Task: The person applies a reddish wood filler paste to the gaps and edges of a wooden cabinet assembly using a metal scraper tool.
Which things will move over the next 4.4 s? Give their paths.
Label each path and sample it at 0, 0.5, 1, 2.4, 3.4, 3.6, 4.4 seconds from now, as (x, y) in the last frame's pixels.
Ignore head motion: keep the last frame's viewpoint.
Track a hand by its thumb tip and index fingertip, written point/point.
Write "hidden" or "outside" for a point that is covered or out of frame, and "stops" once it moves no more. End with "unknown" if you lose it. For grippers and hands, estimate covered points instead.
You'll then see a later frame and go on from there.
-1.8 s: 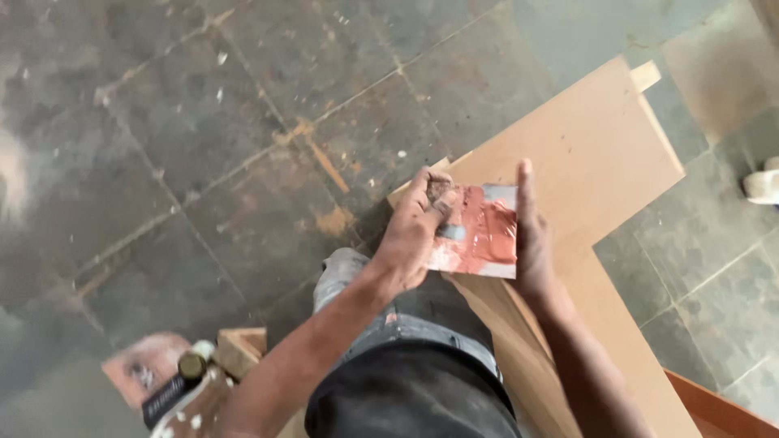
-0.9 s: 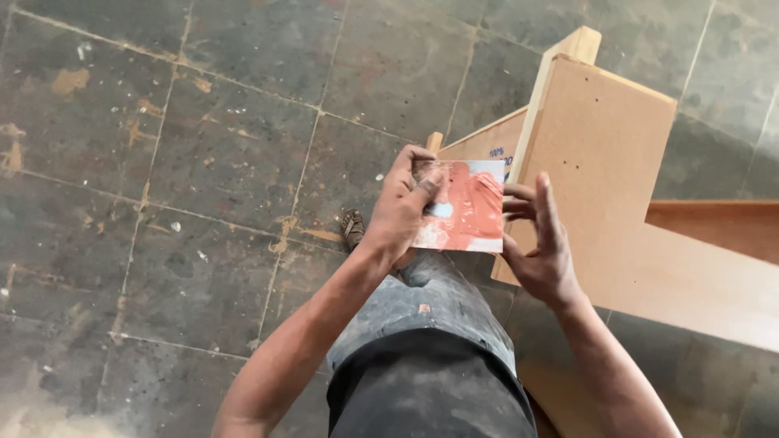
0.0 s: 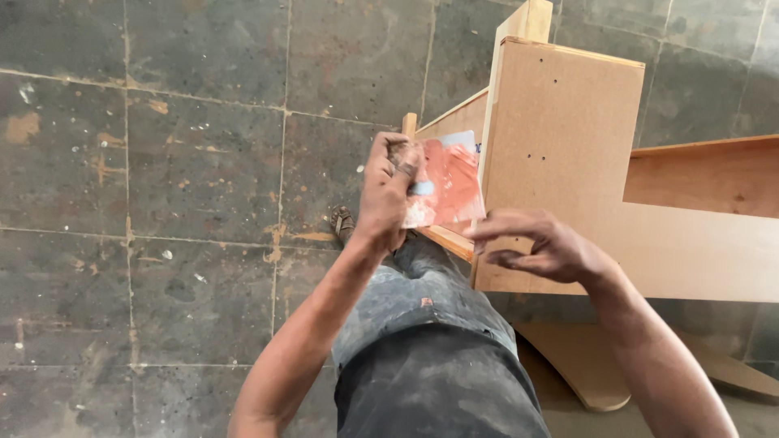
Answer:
metal scraper with reddish filler: (439, 181) (425, 151) (385, 174) (403, 173) (406, 164) (403, 162) (421, 154)
left hand: (418, 152)/(416, 147) (401, 126)/(398, 121) (362, 149)/(358, 147) (381, 147)/(379, 145) (385, 139)/(384, 136) (382, 136)/(379, 134) (400, 128)/(399, 124)
right hand: (492, 260)/(469, 225) (493, 241)/(466, 206) (537, 70)/(507, 54) (584, 54)/(523, 52) (585, 79)/(522, 57) (589, 66)/(537, 60) (551, 160)/(517, 134)

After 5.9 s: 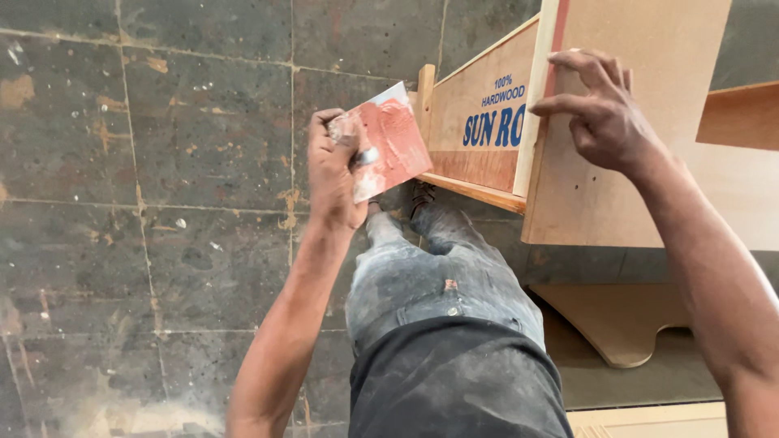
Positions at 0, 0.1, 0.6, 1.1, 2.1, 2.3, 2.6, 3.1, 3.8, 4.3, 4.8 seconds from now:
metal scraper with reddish filler: (382, 144) (366, 149) (373, 162) (393, 180) (429, 198) (423, 199) (425, 202) (488, 257) (538, 332) (535, 340) (535, 341)
left hand: (351, 123)/(344, 116) (339, 132)/(330, 125) (347, 143)/(339, 137) (369, 156)/(363, 152) (412, 171)/(407, 163) (406, 175)/(401, 166) (406, 178)/(401, 172) (461, 229)/(458, 218) (500, 343)/(492, 337) (508, 357)/(500, 353) (508, 361)/(497, 353)
right hand: (589, 117)/(538, 115) (592, 115)/(542, 120) (603, 113)/(527, 118) (574, 114)/(548, 110) (566, 226)/(512, 213) (591, 225)/(526, 223) (553, 260)/(516, 234) (528, 229)/(509, 219) (594, 275)/(570, 318) (475, 156)/(473, 187) (473, 152)/(472, 193)

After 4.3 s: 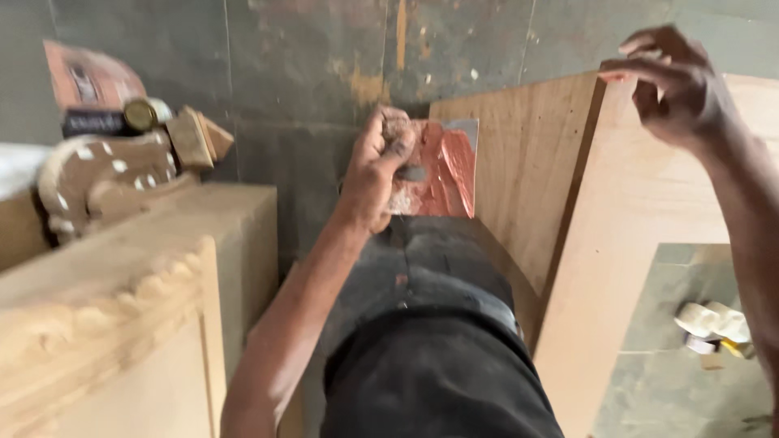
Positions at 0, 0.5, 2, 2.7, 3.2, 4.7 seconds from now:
metal scraper with reddish filler: (433, 168) (422, 173) (424, 200) (429, 196) (452, 215) (443, 244)
left hand: (410, 135)/(407, 129) (397, 140)/(394, 133) (404, 167)/(403, 163) (409, 163)/(409, 158) (441, 179)/(441, 175) (435, 208)/(433, 204)
right hand: (643, 76)/(604, 81) (652, 70)/(598, 81) (637, 135)/(576, 129) (649, 87)/(597, 87) (597, 245)/(550, 220) (597, 218)/(565, 201)

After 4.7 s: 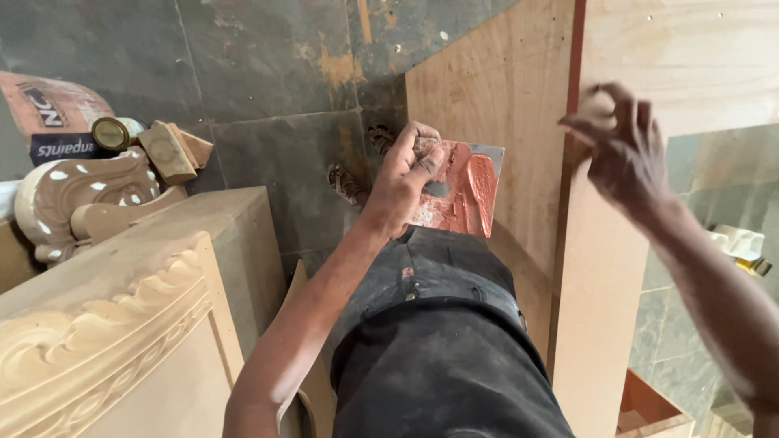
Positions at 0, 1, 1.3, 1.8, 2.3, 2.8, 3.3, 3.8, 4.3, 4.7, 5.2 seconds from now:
metal scraper with reddish filler: (455, 187) (471, 229) (489, 260) (488, 302) (456, 246) (418, 267) (414, 270) (420, 275) (445, 281) (443, 292) (422, 299)
left hand: (440, 150)/(438, 147) (453, 196)/(452, 192) (472, 231)/(471, 224) (479, 269)/(478, 266) (423, 230)/(422, 227) (392, 251)/(389, 249) (389, 255)/(385, 250) (394, 257)/(391, 252) (427, 258)/(425, 255) (422, 270)/(420, 265) (402, 280)/(399, 274)
right hand: (604, 138)/(568, 128) (596, 153)/(556, 132) (584, 201)/(554, 192) (510, 305)/(496, 275) (547, 265)/(531, 256) (604, 198)/(568, 212) (577, 233)/(552, 194) (573, 192)/(564, 180) (555, 337)/(553, 310) (567, 230)/(558, 186) (580, 209)/(580, 172)

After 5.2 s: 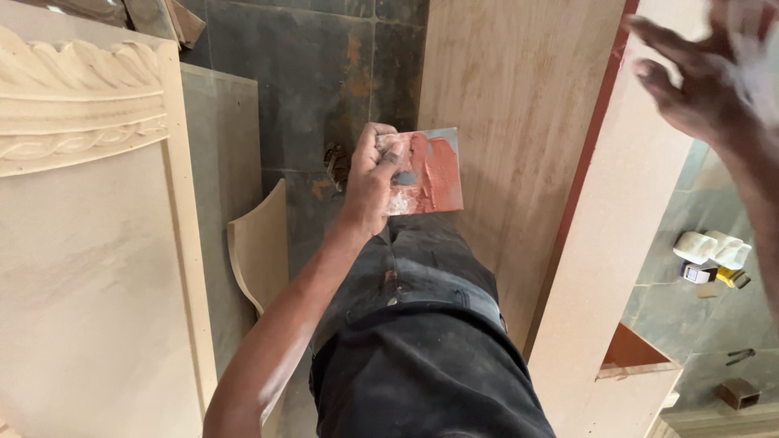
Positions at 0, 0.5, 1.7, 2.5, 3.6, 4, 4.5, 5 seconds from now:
metal scraper with reddish filler: (421, 172) (448, 182) (486, 288) (474, 312) (372, 282) (380, 282) (416, 307) (413, 313)
left hand: (403, 142)/(400, 137) (434, 146)/(433, 141) (477, 256)/(478, 246) (465, 281)/(465, 281) (351, 267)/(348, 260) (360, 266)/(357, 260) (403, 283)/(403, 277) (402, 290)/(402, 283)
right hand: (628, 75)/(630, 45) (586, 152)/(588, 145) (558, 309)/(579, 281) (509, 330)/(477, 295) (616, 241)/(555, 235) (598, 230)/(557, 202) (575, 316)/(532, 287) (570, 310)/(530, 274)

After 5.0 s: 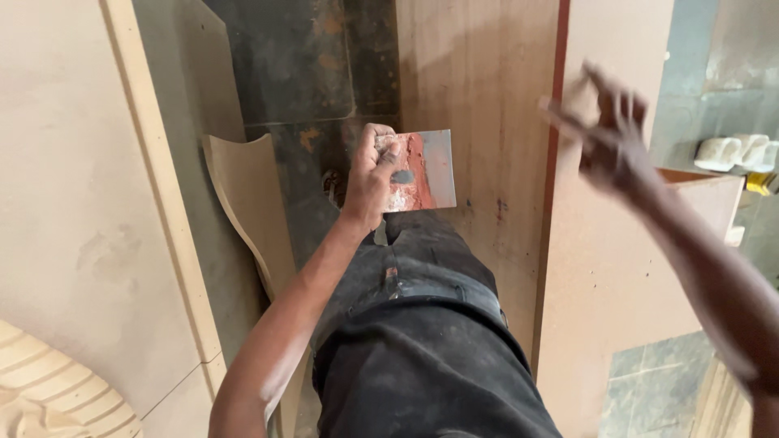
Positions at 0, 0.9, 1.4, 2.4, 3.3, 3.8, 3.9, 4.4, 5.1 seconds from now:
metal scraper with reddish filler: (415, 172) (388, 174) (403, 180) (433, 204) (454, 222) (554, 363) (566, 402) outside outside
left hand: (397, 141)/(397, 138) (365, 149)/(365, 147) (380, 152)/(382, 150) (421, 173)/(422, 171) (445, 184)/(445, 181) (568, 324)/(570, 319) (584, 366)/(587, 361) outside outside
right hand: (596, 146)/(541, 108) (633, 45)/(555, 37) (624, 57)/(563, 24) (584, 188)/(544, 168) (577, 267)/(541, 233) (483, 361)/(554, 370) (502, 395)/(581, 423) outside outside

